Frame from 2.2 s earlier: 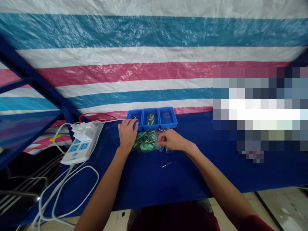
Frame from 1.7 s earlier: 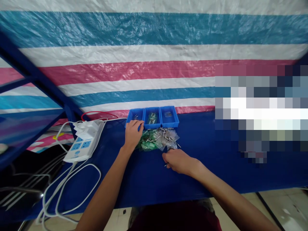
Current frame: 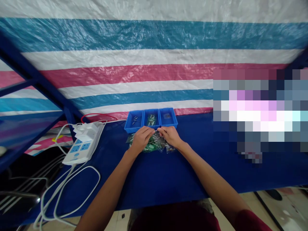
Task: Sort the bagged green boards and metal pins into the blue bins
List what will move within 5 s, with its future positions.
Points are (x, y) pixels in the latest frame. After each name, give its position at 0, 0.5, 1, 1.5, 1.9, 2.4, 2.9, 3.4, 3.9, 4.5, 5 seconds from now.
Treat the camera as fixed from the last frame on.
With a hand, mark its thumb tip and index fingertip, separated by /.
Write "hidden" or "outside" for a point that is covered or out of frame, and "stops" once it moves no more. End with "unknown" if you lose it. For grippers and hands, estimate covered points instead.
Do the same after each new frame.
right hand: (158, 128)/(161, 137) (156, 126)/(156, 129) (158, 128)/(159, 134) (160, 128)/(163, 136) (161, 128)/(164, 136) (159, 130)/(158, 130) (159, 131)/(157, 132) (162, 129)/(158, 128) (162, 129)/(158, 130) (162, 130)/(159, 133) (161, 130)/(158, 131)

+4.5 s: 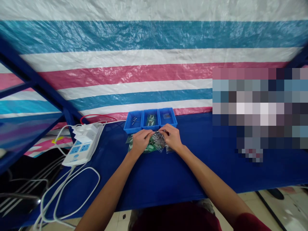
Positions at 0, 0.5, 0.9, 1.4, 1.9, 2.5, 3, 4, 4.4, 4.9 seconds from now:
thin metal pin: (156, 132) (155, 131) (156, 130) (151, 128) (156, 131) (155, 132) (135, 120) stops
green board in clear bag: hidden hidden hidden hidden hidden hidden hidden (145, 135) (144, 137) (152, 131)
left hand: (154, 133)/(153, 134) (153, 132)/(153, 133) (154, 131)/(153, 130) (148, 127)/(148, 129) (152, 132)/(154, 131) (152, 132)/(153, 133) (134, 124)/(135, 119) (149, 136)/(149, 134) (145, 137)/(146, 135) (148, 132)/(150, 131)

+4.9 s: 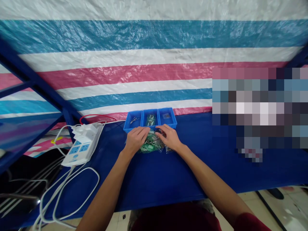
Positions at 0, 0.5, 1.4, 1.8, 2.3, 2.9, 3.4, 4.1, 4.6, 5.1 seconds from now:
green board in clear bag: (152, 131) (156, 129) (155, 129) (154, 130) (154, 129) (155, 128) (154, 129) (153, 131) (154, 130) (151, 123)
right hand: (156, 133)/(155, 129) (159, 130)/(158, 132) (159, 130)/(158, 129) (160, 131)/(155, 126) (159, 130)/(156, 130) (159, 130)/(159, 134) (160, 131)/(156, 128) (160, 131)/(156, 130) (160, 130)/(160, 135) (162, 130)/(160, 132)

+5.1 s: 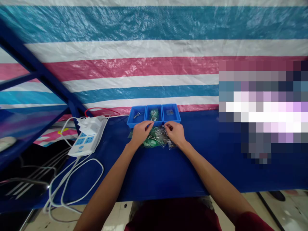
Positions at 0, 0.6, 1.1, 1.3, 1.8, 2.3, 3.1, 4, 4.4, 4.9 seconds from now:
thin metal pin: hidden hidden (164, 125) (163, 126) (159, 126) stops
left hand: (153, 124)/(154, 123) (154, 126)/(156, 126) (153, 126)/(155, 125) (154, 127)/(156, 125) (156, 129)/(157, 128) (157, 129)/(157, 127) (155, 128)/(155, 129) (155, 127)/(155, 132) (156, 128)/(156, 128) (155, 127)/(154, 132)

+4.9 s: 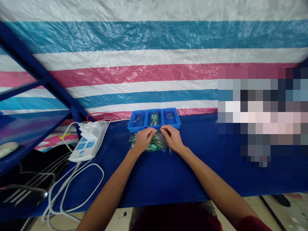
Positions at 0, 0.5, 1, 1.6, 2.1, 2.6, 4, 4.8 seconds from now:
thin metal pin: (158, 130) (159, 130) (159, 130) (158, 131) (159, 130) (159, 131) (138, 119) (138, 119)
left hand: (156, 131)/(155, 135) (156, 131)/(158, 130) (157, 131)/(158, 129) (155, 130)/(156, 131) (157, 131)/(156, 132) (157, 131)/(156, 133) (152, 137)/(149, 137) (155, 132)/(156, 132)

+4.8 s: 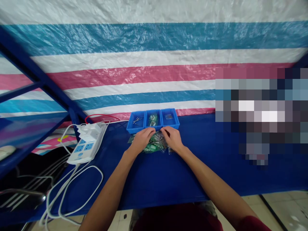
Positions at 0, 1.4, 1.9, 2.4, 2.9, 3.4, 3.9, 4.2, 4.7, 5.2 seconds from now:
thin metal pin: (160, 130) (158, 131) (158, 131) (159, 132) (158, 130) (157, 131) (158, 131) (156, 128) (154, 125) (157, 131)
left hand: (154, 133)/(155, 132) (156, 133)/(156, 135) (156, 132)/(157, 131) (157, 133)/(157, 132) (155, 132)/(155, 130) (156, 131)/(155, 130) (155, 131)/(156, 133) (153, 130)/(155, 129) (153, 130)/(156, 126) (155, 132)/(156, 131)
right hand: (162, 130)/(159, 132) (160, 131)/(160, 135) (159, 132)/(163, 139) (162, 130)/(166, 139) (161, 131)/(161, 134) (161, 132)/(158, 133) (160, 132)/(158, 134) (160, 131)/(160, 136) (161, 130)/(161, 135) (159, 133)/(157, 133)

